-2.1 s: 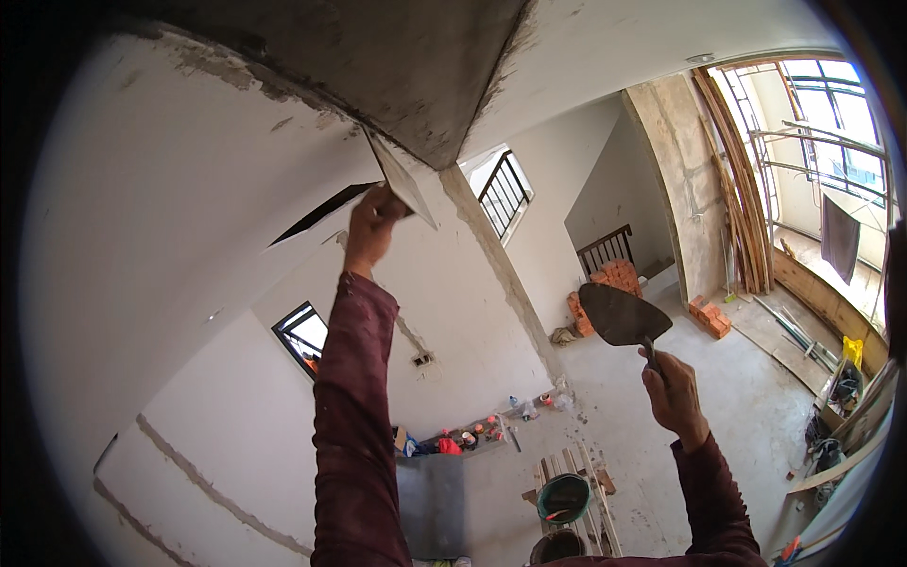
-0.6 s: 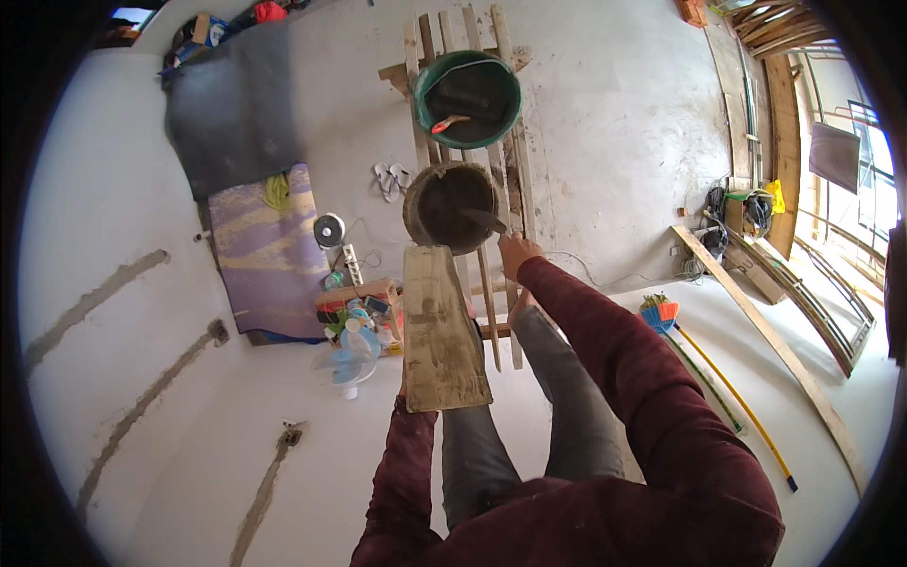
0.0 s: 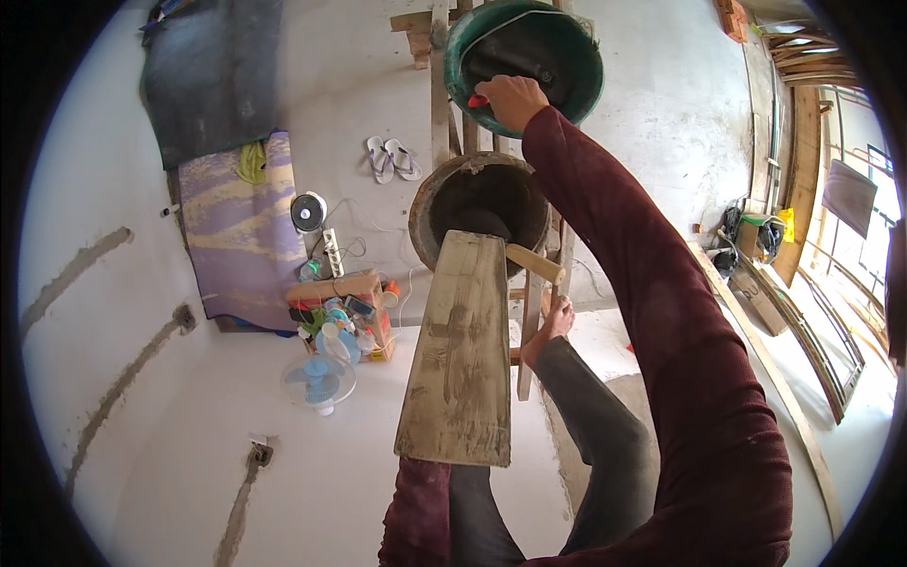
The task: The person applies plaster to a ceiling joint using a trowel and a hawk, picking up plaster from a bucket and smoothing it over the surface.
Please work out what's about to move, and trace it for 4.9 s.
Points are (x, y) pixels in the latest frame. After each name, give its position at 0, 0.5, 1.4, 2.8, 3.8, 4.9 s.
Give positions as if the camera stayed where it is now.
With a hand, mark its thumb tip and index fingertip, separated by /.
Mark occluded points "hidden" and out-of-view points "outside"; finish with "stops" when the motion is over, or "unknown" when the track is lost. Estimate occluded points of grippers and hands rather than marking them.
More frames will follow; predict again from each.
rectangular plastering float (hawk): (461, 349) (481, 199) (470, 108) (548, 231) (445, 357) (485, 329)
pointed trowel with wooden handle: (489, 228) (489, 228) (489, 228) hidden (489, 239) (556, 287)
brush with orange-tipped handle: (479, 99) (550, 87) (601, 62) (573, 101) (525, 117) (525, 117)
left hand: (441, 364)/(451, 356) (446, 214)/(460, 201) (475, 150)/(473, 120) (491, 181)/(513, 165) (455, 363)/(471, 352) (454, 313)/(493, 309)
right hand: (487, 100)/(479, 98) (568, 112)/(568, 91) (600, 69)/(598, 69) (577, 107)/(572, 97) (517, 274)/(523, 248) (629, 340)/(615, 311)

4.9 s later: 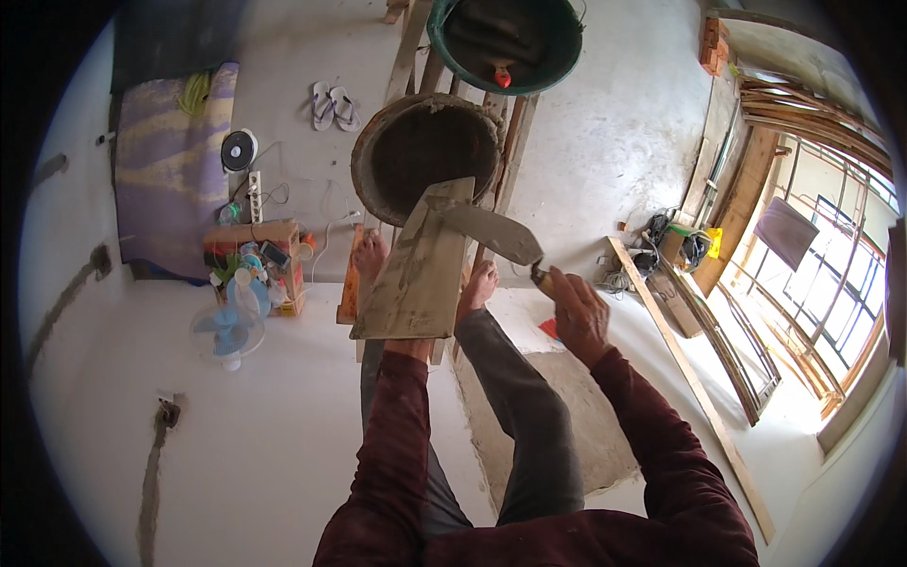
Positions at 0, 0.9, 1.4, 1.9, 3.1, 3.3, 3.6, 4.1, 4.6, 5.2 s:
rectangular plastering float (hawk): (421, 266) (403, 266) (407, 276) (396, 281) (413, 279) (417, 272) (413, 273) (424, 281) (424, 301) (391, 406)
pointed trowel with wooden handle: (499, 237) (537, 241) (476, 191) (468, 181) (423, 168) (419, 178) (421, 169) (409, 174) (412, 191) (539, 297)
left hand: (390, 246)/(432, 246) (368, 249)/(402, 242) (361, 249)/(394, 237) (358, 249)/(387, 234) (416, 297)/(409, 265) (418, 295)/(413, 261) (417, 293)/(413, 256) (428, 295)/(421, 261) (426, 311)/(420, 276) (418, 383)/(391, 320)
right hand: (564, 301)/(555, 269) (600, 310)/(600, 299) (530, 258)/(526, 224) (534, 248)/(536, 219) (465, 180)/(470, 176) (463, 190)/(467, 183) (462, 183)/(466, 174) (457, 193)/(457, 184) (464, 220)/(461, 201) (576, 312)/(580, 286)

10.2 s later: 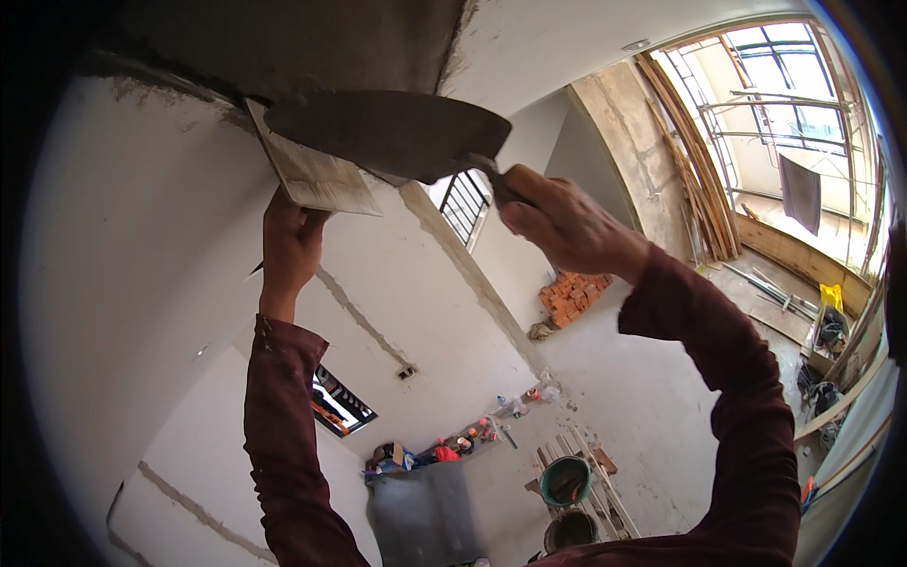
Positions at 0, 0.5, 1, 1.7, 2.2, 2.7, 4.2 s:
rectangular plastering float (hawk): (315, 173) (278, 181) (253, 189) (281, 168) (299, 173) (301, 169) (235, 199)
pointed trowel with wooden handle: (404, 135) (365, 133) (391, 157) (435, 112) (384, 42) (403, 87) (397, 152)
left hand: (327, 205)/(323, 184) (313, 220)/(306, 205) (305, 234)/(292, 210) (320, 214)/(316, 199) (329, 203)/(324, 183) (326, 205)/(322, 184) (283, 243)/(291, 216)
right hand: (502, 213)/(508, 207) (433, 174)/(439, 169) (443, 184)/(452, 179) (480, 137)/(487, 124) (529, 45)/(534, 26) (519, 133)/(517, 127) (452, 173)/(453, 164)

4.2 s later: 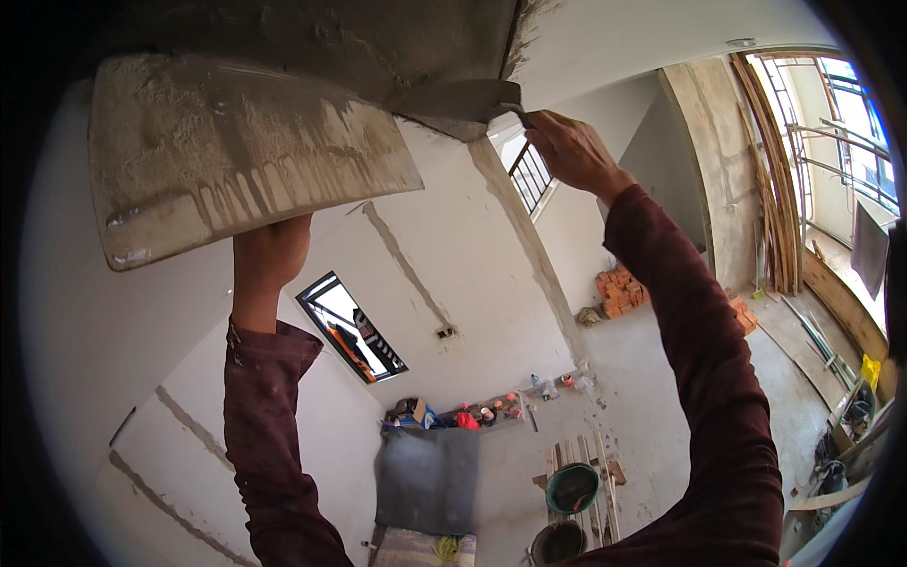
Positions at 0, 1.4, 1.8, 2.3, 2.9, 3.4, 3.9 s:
rectangular plastering float (hawk): (241, 149) (257, 145) (217, 179) (277, 135) (315, 115) (304, 121) (276, 135)
pointed trowel with wooden handle: (461, 102) (450, 104) (464, 120) (476, 69) outside (441, 36) (483, 74)
left hand: (299, 203)/(309, 172) (308, 203)/(302, 167) (289, 224)/(295, 185) (320, 196)/(315, 162) (339, 172)/(343, 148) (334, 184)/(329, 155) (315, 202)/(325, 170)
right hand: (528, 138)/(532, 127) (524, 155)/(530, 150) (521, 160)/(530, 155) (571, 106)/(586, 93) (730, 46)/(744, 16) (559, 69)/(561, 63) (581, 117)/(581, 109)

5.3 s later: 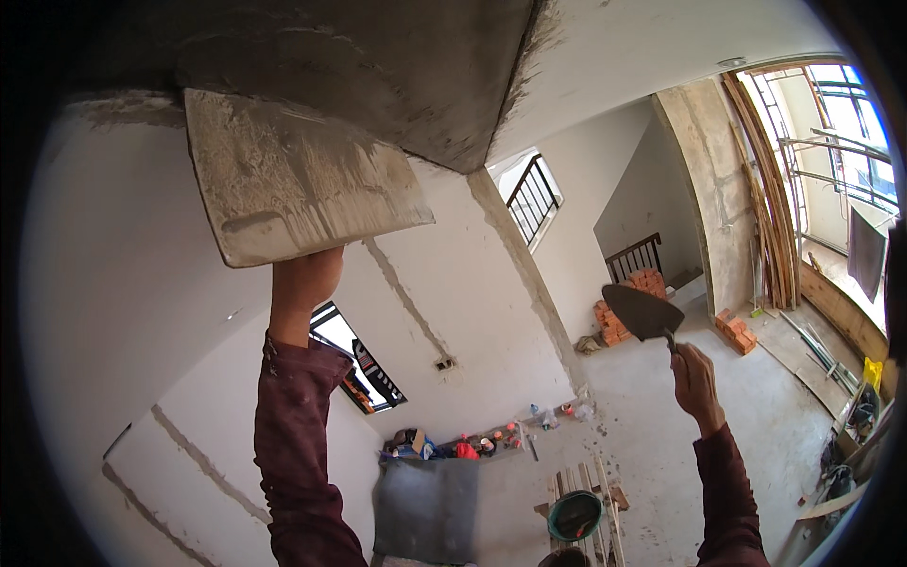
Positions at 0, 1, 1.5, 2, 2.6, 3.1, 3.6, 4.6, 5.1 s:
rectangular plastering float (hawk): (298, 177) (438, 271) (494, 438) (483, 474) (490, 501) (490, 501) (490, 488) (537, 470) (535, 512)
pointed trowel with wooden handle: (645, 313) (693, 426) (579, 157) (542, 52) (563, 74) (576, 96) (589, 65) (569, 462) (575, 488)
left hand: (338, 230)/(342, 200) (435, 292)/(439, 269) (491, 453)/(495, 448) (487, 508)/(488, 499) (482, 512)/(482, 519) (485, 516)/(485, 520) (492, 520)/(492, 523) (525, 499)/(539, 488) (560, 473)/(571, 461)
right hand: (678, 357)/(677, 356) (698, 480)/(699, 475) (683, 212)/(675, 180) (668, 109)/(648, 75) (687, 130)/(668, 95) (696, 131)/(674, 96) (705, 109)/(687, 81) (623, 469)/(625, 493) (597, 512)/(597, 504)

